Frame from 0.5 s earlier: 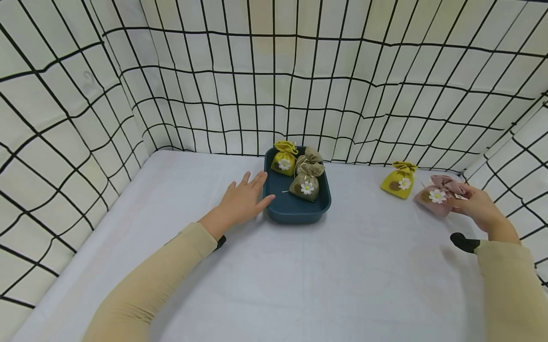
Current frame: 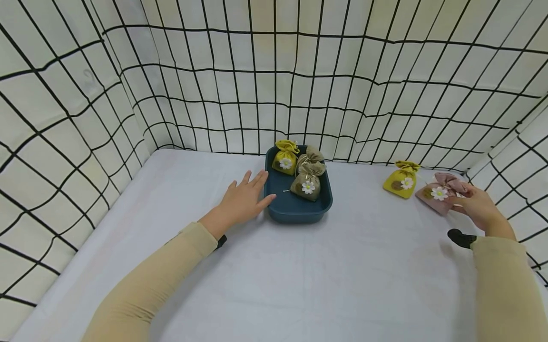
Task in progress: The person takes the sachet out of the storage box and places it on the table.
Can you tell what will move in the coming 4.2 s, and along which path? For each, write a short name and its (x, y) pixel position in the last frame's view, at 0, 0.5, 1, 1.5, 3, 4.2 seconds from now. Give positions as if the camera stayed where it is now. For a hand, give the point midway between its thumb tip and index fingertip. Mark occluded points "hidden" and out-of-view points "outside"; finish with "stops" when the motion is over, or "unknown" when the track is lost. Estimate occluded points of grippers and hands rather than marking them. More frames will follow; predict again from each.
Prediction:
right hand: (434, 190) (431, 190) (425, 189) (433, 191) (466, 177) (378, 172)

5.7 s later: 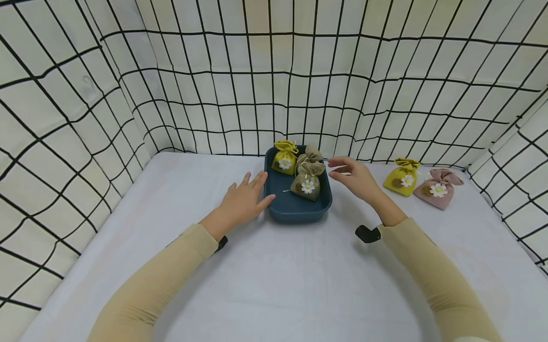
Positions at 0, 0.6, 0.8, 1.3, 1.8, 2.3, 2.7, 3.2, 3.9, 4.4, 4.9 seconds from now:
beige sachet with white flower: (307, 182) (307, 182) (307, 182) (305, 183) (305, 185) (298, 186) (298, 186) (297, 187) (295, 188) stops
right hand: (318, 167) (307, 167) (306, 166) (300, 169) (294, 175) (287, 175) (291, 169) (291, 181) (288, 183) (289, 188) (286, 183)

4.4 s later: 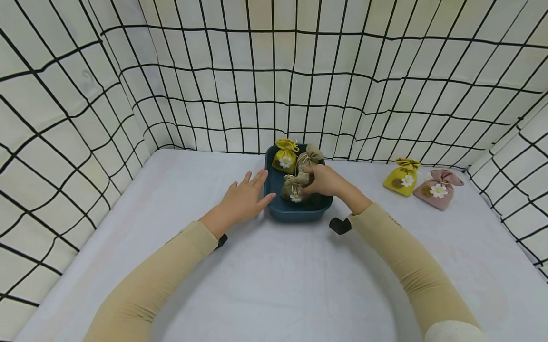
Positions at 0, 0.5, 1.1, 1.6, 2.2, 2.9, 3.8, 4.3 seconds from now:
beige sachet with white flower: (295, 188) (292, 187) (293, 187) (298, 179) (306, 177) (314, 177) (337, 170) (347, 170)
right hand: (289, 187) (286, 181) (289, 187) (293, 177) (302, 173) (310, 172) (333, 164) (343, 164)

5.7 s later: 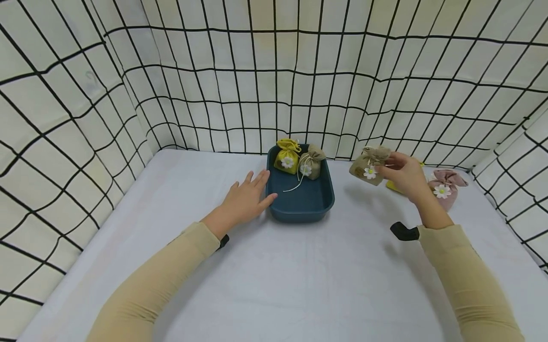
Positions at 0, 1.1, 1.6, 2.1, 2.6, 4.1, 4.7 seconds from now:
right hand: (366, 161) (365, 165) (364, 167) (364, 168) (369, 166) (371, 146) (345, 139)

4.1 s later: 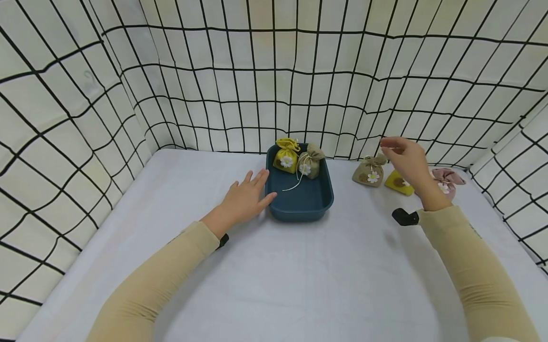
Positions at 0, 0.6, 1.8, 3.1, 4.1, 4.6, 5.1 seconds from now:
right hand: (369, 145) (344, 138) (294, 141) (277, 146) (272, 159) stops

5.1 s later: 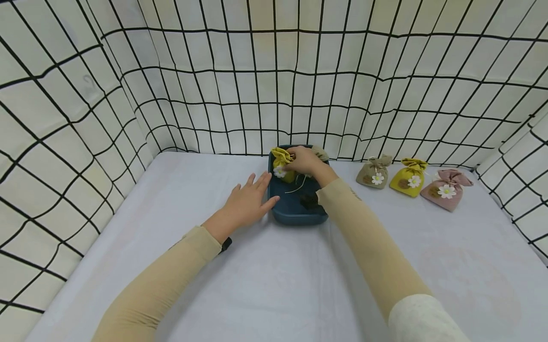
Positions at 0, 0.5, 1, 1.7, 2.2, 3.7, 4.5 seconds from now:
yellow sachet with white flower: (283, 165) (287, 169) (285, 170) (286, 166) (291, 159) (315, 162) (332, 173)
right hand: (272, 162) (275, 167) (274, 172) (274, 168) (279, 160) (305, 164) (324, 178)

